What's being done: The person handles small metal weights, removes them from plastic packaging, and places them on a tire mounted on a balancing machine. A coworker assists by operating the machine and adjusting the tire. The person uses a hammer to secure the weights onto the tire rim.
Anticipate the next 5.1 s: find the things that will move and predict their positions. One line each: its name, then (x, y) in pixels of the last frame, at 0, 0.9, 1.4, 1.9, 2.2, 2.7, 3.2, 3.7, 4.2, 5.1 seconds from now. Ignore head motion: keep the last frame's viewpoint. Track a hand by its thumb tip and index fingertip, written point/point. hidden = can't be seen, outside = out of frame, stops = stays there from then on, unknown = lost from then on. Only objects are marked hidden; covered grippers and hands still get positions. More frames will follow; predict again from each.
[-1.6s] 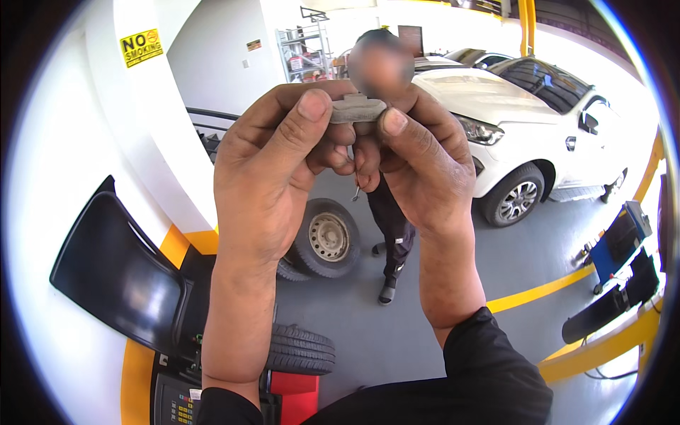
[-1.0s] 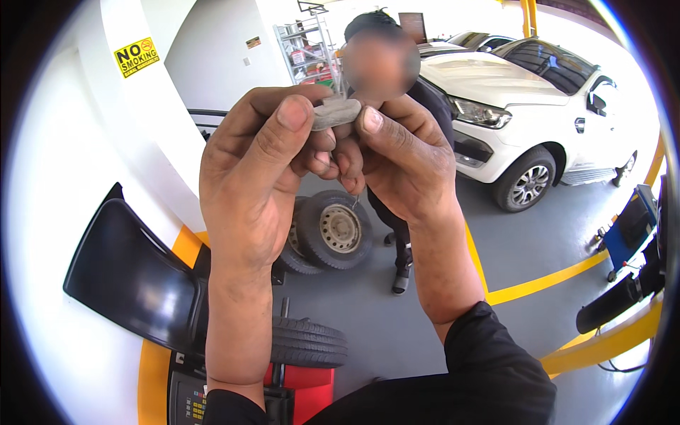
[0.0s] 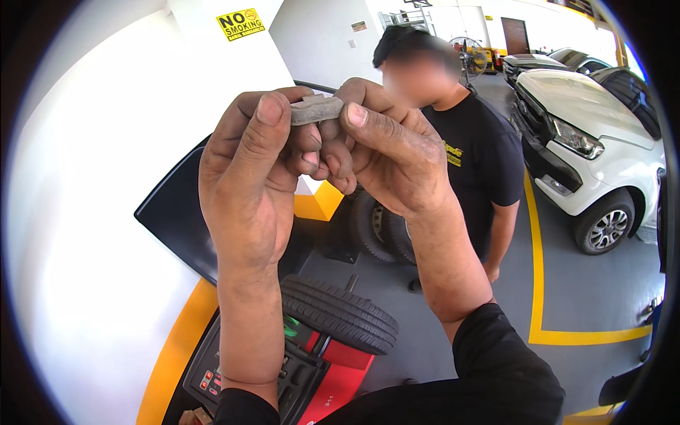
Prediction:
dull grey clip-on wheel weight: (316, 109) (261, 143) (243, 159) (226, 180) (256, 266) (277, 312) (286, 336) (303, 385) hidden hidden
left hand: (258, 98)/(302, 94) (211, 145)/(255, 132) (197, 159)/(235, 149) (184, 180)/(215, 167) (229, 245)/(238, 239) (267, 326)/(267, 324) (283, 343)/(287, 341) (290, 397)/(297, 396) (269, 382)/(258, 379) (260, 412)/(265, 409)
right hand: (363, 98)/(343, 130) (304, 126)/(290, 157) (281, 140)/(269, 169) (254, 163)/(244, 187) (265, 217)/(252, 214) (291, 304)/(287, 309) (287, 334)/(291, 337) (303, 386)/(307, 385) (304, 390)/(303, 387) (285, 382)/(287, 379)

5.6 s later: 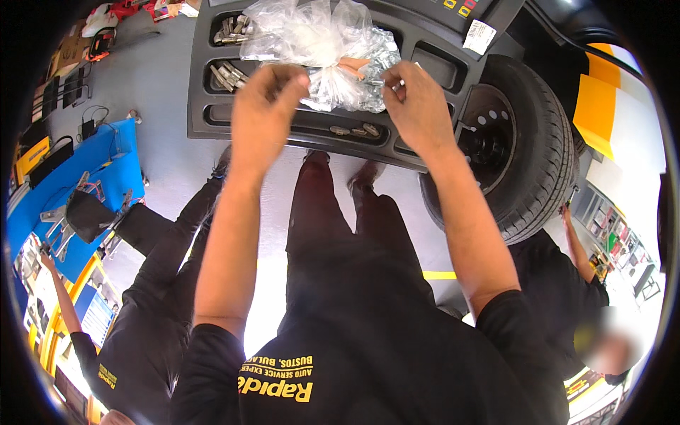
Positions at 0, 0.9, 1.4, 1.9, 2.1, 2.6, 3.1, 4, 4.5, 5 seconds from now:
tied bundle of clear plastic bags of weights: (324, 55) (339, 40) (348, 54) (351, 65) (352, 64) (356, 66) (353, 68) (332, 55) (340, 64) (329, 61)
single small clear bag of silver weights: hidden hidden hidden hidden hidden hidden hidden hidden (326, 85) (308, 82)
left hand: (308, 80)/(302, 74) (349, 68)/(344, 63) (350, 47)/(345, 38) (340, 101)/(338, 93) (373, 111)/(366, 93) (382, 112)/(372, 94) (312, 104)/(328, 75) (311, 115)/(312, 85) (335, 97)/(320, 68) (331, 101)/(308, 70)
right hand: (390, 92)/(387, 79) (361, 105)/(372, 79) (395, 67)/(398, 73) (424, 50)/(406, 49) (417, 53)/(406, 54) (415, 56)/(404, 59) (394, 81)/(400, 76) (332, 92)/(334, 72) (343, 57)/(353, 44) (325, 41)/(323, 40)

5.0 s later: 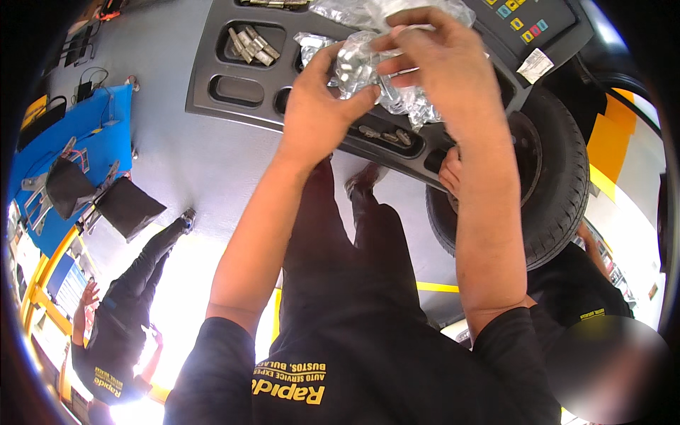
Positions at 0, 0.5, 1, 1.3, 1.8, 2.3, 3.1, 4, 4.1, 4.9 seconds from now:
tied bundle of clear plastic bags of weights: (388, 48) (389, 45) (393, 42) (381, 52) (375, 66) (382, 84) (377, 50) (385, 38) (386, 35) (409, 46)
single small clear bag of silver weights: (356, 66) (360, 89) (365, 94) (369, 125) (366, 154) (379, 180) (352, 148) (342, 138) (343, 139) (362, 117)
left hand: (378, 93)/(353, 53) (322, 74)/(348, 67) (354, 80)/(359, 68) (344, 113)/(357, 100) (340, 124)/(365, 119) (368, 142)/(386, 142) (382, 89)/(385, 121) (348, 94)/(355, 106) (354, 98)/(357, 109) (351, 49)/(394, 47)
right hand: (396, 24)/(387, 22) (364, 108)/(382, 69) (380, 130)/(386, 75) (399, 131)/(392, 108) (400, 144)/(395, 137) (403, 131)/(402, 129) (398, 87)/(411, 65) (374, 95)/(381, 92) (380, 88)/(384, 83) (365, 66)/(353, 76)

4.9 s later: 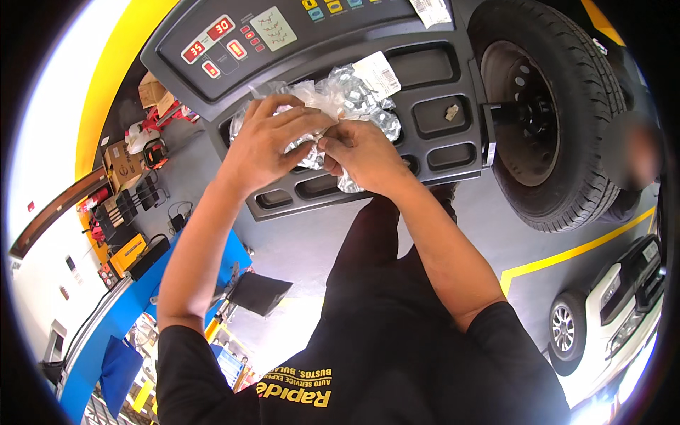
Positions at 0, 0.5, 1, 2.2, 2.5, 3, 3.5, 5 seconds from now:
tied bundle of clear plastic bags of weights: (331, 108) (331, 113) (325, 115) (335, 117) (333, 120) (311, 123) (308, 117) (308, 117)
single small clear bag of silver weights: (348, 178) (345, 181) hidden hidden hidden (336, 183) (364, 199) (366, 210)
left hand: (303, 143)/(322, 121) (306, 136)/(315, 124) (310, 146)/(315, 136) (296, 150)/(305, 136) (282, 138)/(289, 128) (269, 139)/(265, 134) (361, 221)/(355, 205) (380, 188)/(380, 174)
right hand: (322, 144)/(323, 155) (322, 143)/(327, 155) (319, 146)/(328, 156) (312, 149)/(319, 152) (319, 157)/(324, 163) (346, 198)/(348, 193) (375, 209)/(372, 194) (382, 222)/(384, 204)

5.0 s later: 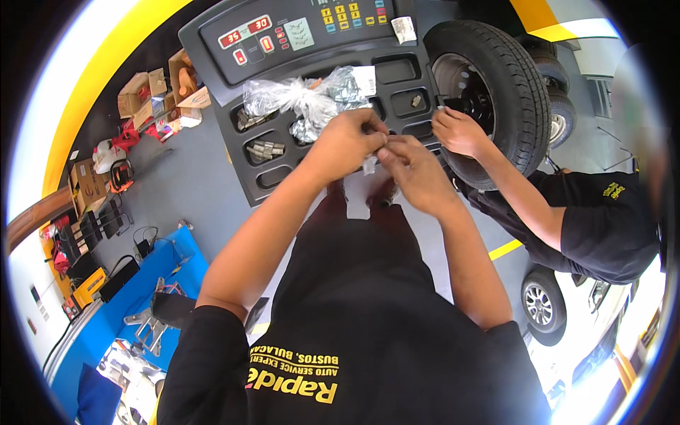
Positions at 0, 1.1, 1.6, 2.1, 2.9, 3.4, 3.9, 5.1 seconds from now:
single small clear bag of silver weights: (372, 157) (383, 169) (375, 156) (357, 155) (361, 155) (364, 153) (374, 160) (371, 163)
shiny silver wheel weight: hidden hidden hidden hidden hidden hidden (435, 174) (454, 163)
left hand: (383, 137)/(379, 133) (398, 159)/(397, 154) (380, 162)/(370, 159) (375, 178)/(373, 171) (351, 172)/(353, 154) (347, 167)/(349, 152) (347, 165)/(349, 151) (259, 117)/(256, 111)
right hand: (386, 160)/(385, 151) (386, 189)/(384, 176) (384, 160)/(386, 173) (375, 170)/(371, 171) (368, 156)/(373, 160) (369, 159)/(372, 157) (448, 177)/(442, 175) (450, 144)/(442, 144)

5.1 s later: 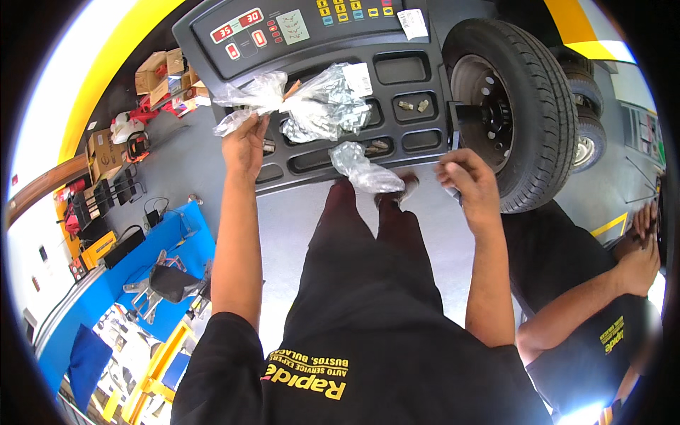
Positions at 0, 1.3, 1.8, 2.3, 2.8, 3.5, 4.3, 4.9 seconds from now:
tied bundle of clear plastic bags of weights: (303, 104) (306, 101) (324, 104) (328, 103) (361, 89) (387, 114) (394, 111) (374, 103)
left hand: (252, 113)/(251, 106) (301, 138)/(314, 116) (310, 125)/(306, 109) (283, 105)/(288, 99) (323, 77)/(321, 69) (380, 144)/(384, 120) (327, 115)/(333, 93) (316, 83)/(322, 104)
right hand: (449, 163)/(441, 160) (327, 133)/(333, 105) (347, 104)/(348, 102) (357, 92)/(358, 90) (380, 97)/(379, 96) (393, 139)/(395, 123) (406, 129)/(401, 113) (389, 112)/(383, 104)

